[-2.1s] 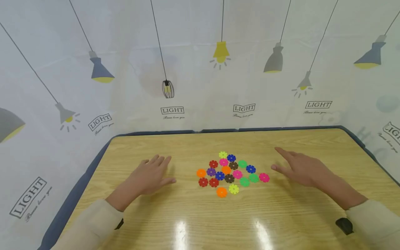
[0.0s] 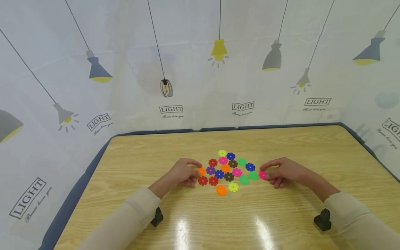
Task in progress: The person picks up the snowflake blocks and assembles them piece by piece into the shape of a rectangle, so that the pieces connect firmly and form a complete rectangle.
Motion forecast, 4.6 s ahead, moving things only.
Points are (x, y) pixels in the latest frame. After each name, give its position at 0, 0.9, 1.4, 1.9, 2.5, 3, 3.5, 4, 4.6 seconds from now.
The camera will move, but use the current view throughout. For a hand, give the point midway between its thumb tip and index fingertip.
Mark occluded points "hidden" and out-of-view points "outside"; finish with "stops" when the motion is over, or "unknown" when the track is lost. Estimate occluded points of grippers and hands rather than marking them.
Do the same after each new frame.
orange snowflake block: (201, 171) (195, 166) (202, 160) (208, 159) (212, 159) (214, 159) (214, 159) (213, 159) (205, 158)
pink snowflake block: (264, 175) (264, 172) (260, 161) (251, 159) (236, 157) (227, 159) (223, 159) (221, 159) (213, 159)
left hand: (202, 168) (198, 168) (206, 161) (211, 159) (215, 160) (217, 160) (217, 161) (215, 162) (208, 162)
right hand: (260, 170) (263, 171) (258, 160) (249, 158) (235, 157) (226, 158) (223, 159) (221, 159) (240, 158)

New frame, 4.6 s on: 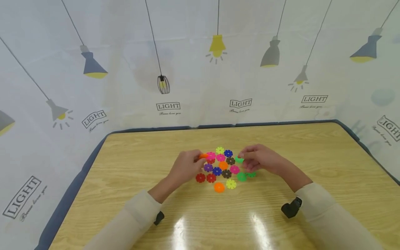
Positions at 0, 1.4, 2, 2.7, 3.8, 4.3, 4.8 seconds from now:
orange snowflake block: (203, 156) (199, 160) (200, 159) (201, 159) (205, 163) stops
green snowflake block: (251, 174) (250, 172) (253, 172) (243, 162) (224, 158) (222, 161) (220, 161)
right hand: (238, 155) (247, 169) (251, 171) (241, 160) (224, 157) (221, 159) (219, 158)

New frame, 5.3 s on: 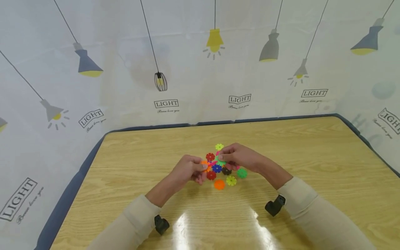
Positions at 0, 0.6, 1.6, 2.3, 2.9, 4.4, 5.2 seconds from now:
orange snowflake block: (204, 165) (206, 170) (201, 167) (194, 168) hidden (196, 158) (198, 161)
pink snowflake block: (212, 164) hidden hidden hidden hidden (200, 159) (203, 159)
green snowflake block: (220, 160) (221, 160) (214, 158) (206, 159) (207, 162) (210, 156) (211, 156)
blue snowflake block: (248, 159) (248, 159) (248, 159) (248, 159) (248, 159) (234, 154) (221, 154)
left hand: (208, 166) (215, 164) (214, 159) (205, 160) (206, 162) (210, 155) (212, 155)
right hand: (219, 158) (220, 159) (221, 155) (243, 149) (247, 156) (233, 154) (221, 154)

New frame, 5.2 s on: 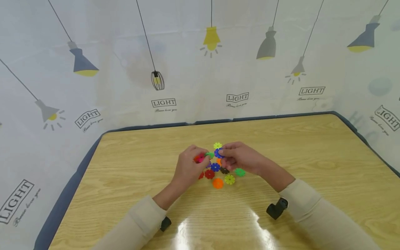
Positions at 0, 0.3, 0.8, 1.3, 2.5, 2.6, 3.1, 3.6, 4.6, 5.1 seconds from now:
pink snowflake block: (201, 158) (201, 158) (202, 161) (202, 159) (197, 162) (197, 162) (198, 164) (199, 165) (202, 167) (202, 168)
green snowflake block: (209, 155) (210, 154) (211, 155) hidden (205, 159) (206, 159) (205, 162) (205, 162) (210, 165) (211, 166)
blue snowflake block: (219, 153) (217, 154) (217, 155) (217, 155) (212, 158) (212, 158) (212, 159) (213, 160) (217, 164) (217, 164)
green snowflake block: (240, 172) (240, 172) (240, 172) (240, 172) (240, 172) (240, 171) (241, 171) (239, 162) (227, 159) (224, 160)
left hand: (210, 154) (210, 154) (212, 155) (213, 156) (210, 157) (210, 158) (211, 160) (212, 160) (216, 164) (216, 163)
right hand: (219, 153) (217, 154) (217, 154) (219, 156) (239, 167) (238, 168) (242, 171) (238, 162) (227, 160) (224, 160)

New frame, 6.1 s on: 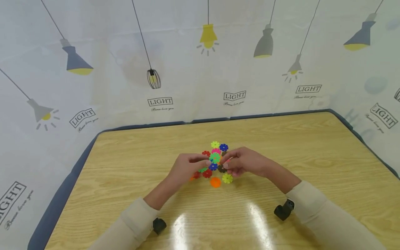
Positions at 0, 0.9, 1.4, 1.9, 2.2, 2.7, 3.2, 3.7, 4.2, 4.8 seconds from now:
orange snowflake block: (193, 178) (192, 179) hidden hidden hidden hidden hidden (191, 186) (197, 189) (199, 190)
yellow snowflake block: (227, 178) (227, 178) (231, 176) (230, 163) (228, 162) (224, 161) (222, 159) (221, 158) (214, 150) (210, 149)
right hand: (222, 163) (226, 176) (233, 176) (231, 164) (228, 162) (225, 161) (223, 160) (224, 156) (230, 152) (230, 161)

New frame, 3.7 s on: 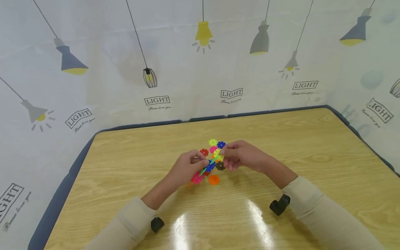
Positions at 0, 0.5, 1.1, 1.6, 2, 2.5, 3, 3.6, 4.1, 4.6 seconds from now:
orange snowflake block: (189, 184) (195, 188) (197, 188) (191, 186) (194, 189) hidden hidden hidden (187, 191) (187, 196)
pink snowflake block: (197, 179) (198, 179) (198, 179) (195, 178) (195, 181) (193, 176) hidden hidden (191, 184) (191, 189)
green snowflake block: (202, 172) (202, 171) (202, 171) (198, 170) (197, 173) (197, 171) hidden hidden (198, 179) (195, 183)
blue snowflake block: (209, 166) (207, 163) (205, 163) (202, 164) (200, 165) (200, 161) (199, 163) (200, 165) (202, 173) (199, 175)
green snowflake block: (213, 160) (209, 156) (206, 155) (205, 155) (201, 156) (207, 157) (207, 160) (207, 162) (208, 168) (204, 169)
yellow snowflake block: (218, 156) (211, 148) (208, 147) (208, 148) (203, 149) (212, 153) (213, 156) (213, 159) (212, 159) (208, 159)
pink snowflake block: (228, 161) (228, 161) (228, 161) (229, 162) (227, 157) (226, 152) (224, 152) (220, 156) (215, 152) (212, 152)
right hand: (221, 154) (228, 150) (228, 159) (229, 163) (227, 159) (226, 152) (224, 152) (220, 156) (217, 153) (216, 153)

